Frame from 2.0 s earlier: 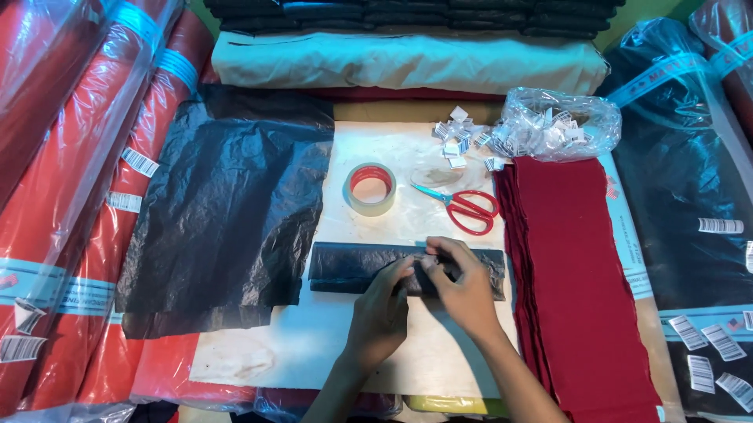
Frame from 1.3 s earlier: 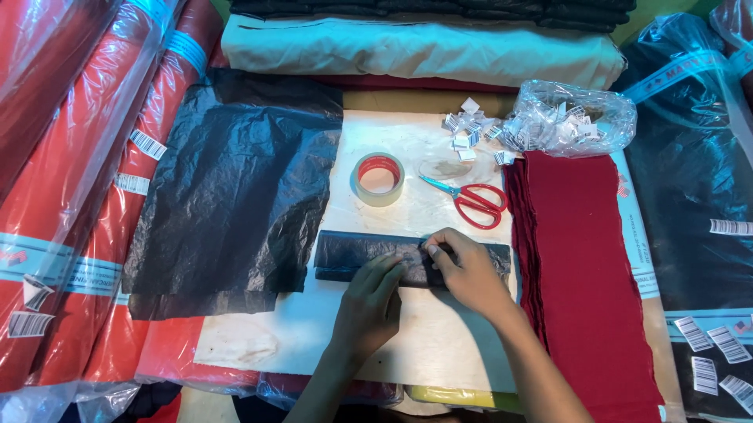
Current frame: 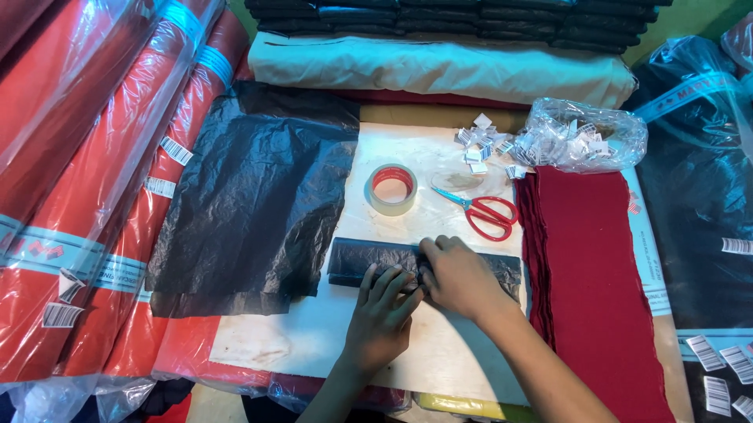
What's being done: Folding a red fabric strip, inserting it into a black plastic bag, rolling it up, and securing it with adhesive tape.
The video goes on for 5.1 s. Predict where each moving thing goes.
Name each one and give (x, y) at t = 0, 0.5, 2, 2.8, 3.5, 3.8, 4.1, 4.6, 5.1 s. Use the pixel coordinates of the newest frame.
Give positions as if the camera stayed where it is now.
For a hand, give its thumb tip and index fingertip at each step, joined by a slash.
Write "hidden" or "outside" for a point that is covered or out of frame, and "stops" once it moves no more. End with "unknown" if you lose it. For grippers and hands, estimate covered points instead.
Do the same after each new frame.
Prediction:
clear tape roll with red core: (391, 189) (391, 189) (439, 304) (433, 351) (435, 355) (436, 353) (436, 349) (440, 351) (450, 351)
left hand: (405, 309)/(421, 294) (406, 309)/(424, 290) (437, 334)/(434, 334) (435, 351)/(424, 316) (438, 352)/(433, 311) (439, 352)/(437, 304) (439, 346)/(434, 298) (443, 352)/(437, 298) (457, 363)/(452, 307)
right hand: (427, 273)/(426, 255) (431, 276)/(427, 265) (476, 304)/(461, 276) (451, 316)/(444, 317) (452, 309)/(445, 311) (448, 309)/(444, 308) (451, 308)/(443, 303) (465, 284)/(452, 261) (473, 210)/(489, 206)

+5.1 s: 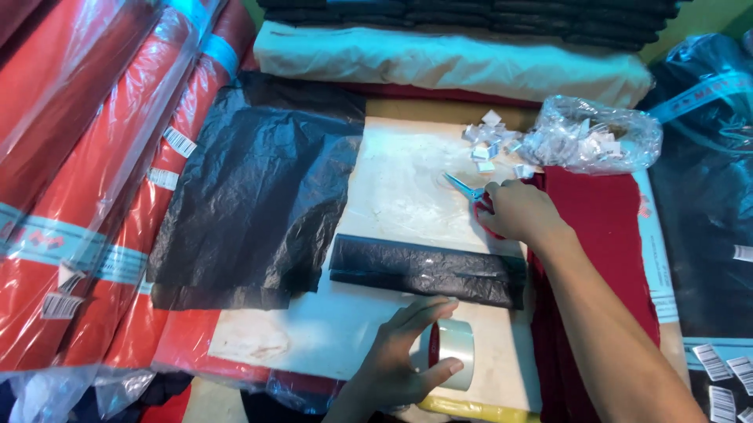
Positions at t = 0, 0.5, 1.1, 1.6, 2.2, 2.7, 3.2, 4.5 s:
clear tape roll with red core: (451, 354) (454, 359) (455, 363) (458, 361) (458, 359) (458, 358) (456, 357) (413, 219)
red-handled scissors: (481, 201) (537, 301) (532, 351) (532, 352) (538, 348) (528, 344) (536, 345) (477, 199)
left hand: (457, 366)/(453, 307) (459, 367)/(459, 314) (460, 371)/(465, 317) (462, 373)/(468, 315) (461, 368)/(467, 311) (460, 369)/(466, 311) (461, 366)/(465, 307) (415, 219)/(444, 156)
right hand: (478, 208)/(494, 204) (525, 347)/(517, 272) (527, 392)/(494, 320) (528, 380)/(502, 328) (532, 386)/(506, 329) (524, 380)/(500, 327) (535, 378)/(508, 333) (474, 207)/(488, 198)

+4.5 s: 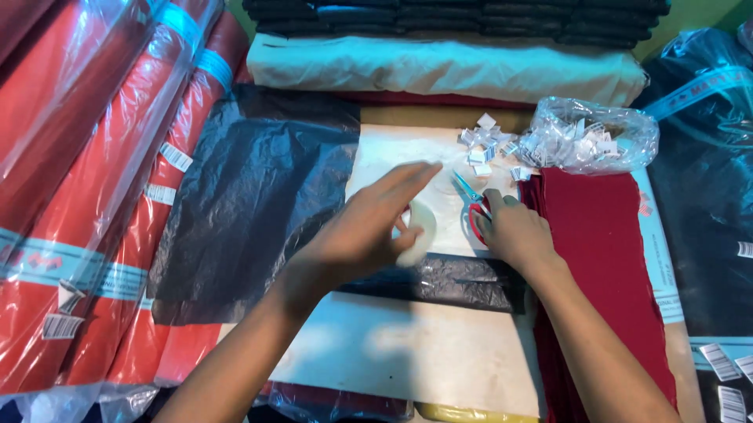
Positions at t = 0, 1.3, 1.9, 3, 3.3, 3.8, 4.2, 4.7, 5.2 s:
clear tape roll with red core: (413, 233) (388, 190) (388, 190) (388, 190) (388, 190) (388, 190) (387, 190) (422, 276) (437, 329)
left hand: (415, 231)/(442, 168) (443, 280)/(452, 266) (430, 311)/(440, 287) (428, 313)/(451, 296) (427, 314)/(449, 293) (410, 274)/(419, 256) (403, 213)/(388, 161) (435, 307)/(411, 240) (451, 359)/(427, 287)
right hand: (475, 215)/(489, 205) (475, 271)/(471, 276) (462, 271)/(466, 281) (455, 275)/(466, 257) (459, 273)/(466, 269) (464, 288)/(457, 265) (427, 344)/(425, 336) (470, 314)/(463, 297) (461, 338)/(457, 317)

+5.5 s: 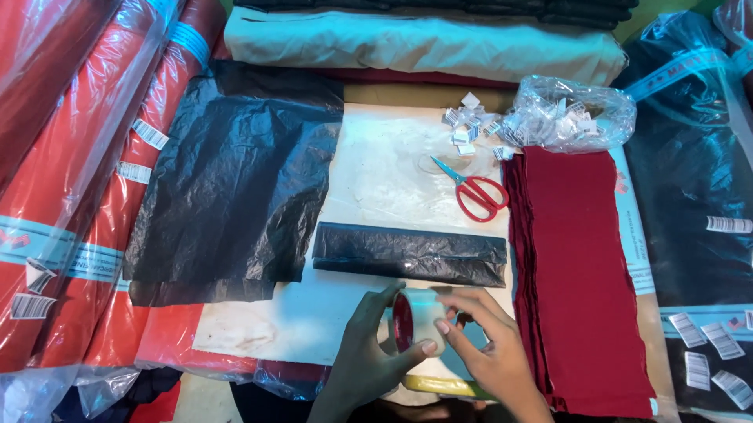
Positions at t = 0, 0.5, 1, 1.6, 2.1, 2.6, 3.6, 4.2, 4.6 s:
rolled black plastic package: (409, 254) (409, 254) (407, 249) (405, 294) (394, 296) (403, 303) (393, 306) stops
clear tape roll with red core: (419, 322) (440, 230) (419, 185) stops
left hand: (434, 339)/(406, 284) (399, 293)/(378, 257) (357, 285)/(348, 261) (365, 252)/(359, 240) (363, 238)/(333, 216) (386, 242)/(376, 233) (373, 213)/(370, 215) (371, 213)/(378, 209) (379, 224)/(373, 207)
right hand: (441, 322)/(435, 299) (444, 245)/(444, 245) (411, 224)/(411, 209) (410, 267)/(415, 247) (401, 247)/(394, 237) (405, 239)/(407, 231) (390, 238)/(399, 233) (399, 240)/(392, 231) (399, 241)/(403, 237)

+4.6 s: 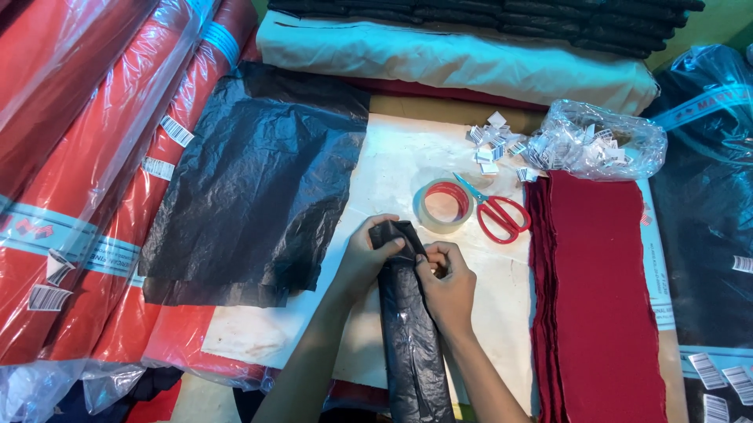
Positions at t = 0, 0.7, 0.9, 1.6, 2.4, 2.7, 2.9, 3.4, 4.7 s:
left hand: (403, 239)/(398, 220) (411, 223)/(398, 221) (409, 232)/(395, 217) (400, 234)/(387, 219) (407, 256)/(402, 243) (404, 258)/(394, 239) (404, 258)/(393, 242) (407, 258)/(403, 251) (430, 254)/(429, 250)
right hand: (421, 257)/(426, 253) (418, 259)/(418, 256) (418, 254)/(418, 248) (425, 258)/(425, 253) (432, 266)/(422, 243) (432, 263)/(421, 250) (431, 263)/(419, 249) (431, 263)/(419, 249) (445, 248)/(466, 221)

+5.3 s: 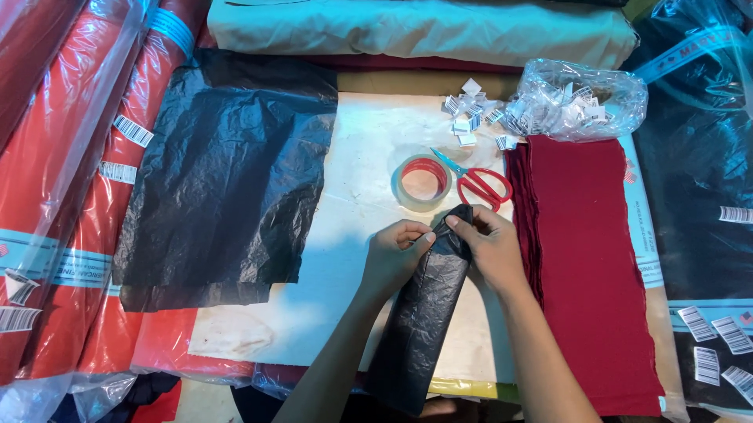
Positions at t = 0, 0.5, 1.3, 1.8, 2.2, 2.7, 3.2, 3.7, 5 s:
rolled black plastic package: (424, 310) (425, 310) (430, 320) (430, 321) (427, 320) (424, 321) (424, 325) (441, 319) (439, 323)
clear tape roll with red core: (420, 182) (420, 182) (420, 182) (420, 182) (420, 182) (420, 182) (420, 182) (420, 182) (383, 228)
red-handled scissors: (473, 181) (473, 181) (473, 181) (473, 181) (473, 181) (473, 181) (473, 181) (466, 189) (449, 211)
left hand: (429, 236)/(429, 232) (440, 243)/(435, 229) (433, 319)/(420, 265) (437, 326)/(432, 266) (427, 332)/(439, 270) (432, 331)/(433, 273) (430, 333)/(430, 283) (449, 318)/(436, 274) (399, 250)/(369, 201)
right hand: (447, 221)/(451, 222) (450, 228)/(446, 220) (437, 284)/(425, 265) (433, 293)/(427, 266) (442, 297)/(438, 274) (449, 296)/(441, 276) (459, 286)/(444, 278) (459, 219)/(479, 189) (411, 238)/(394, 234)

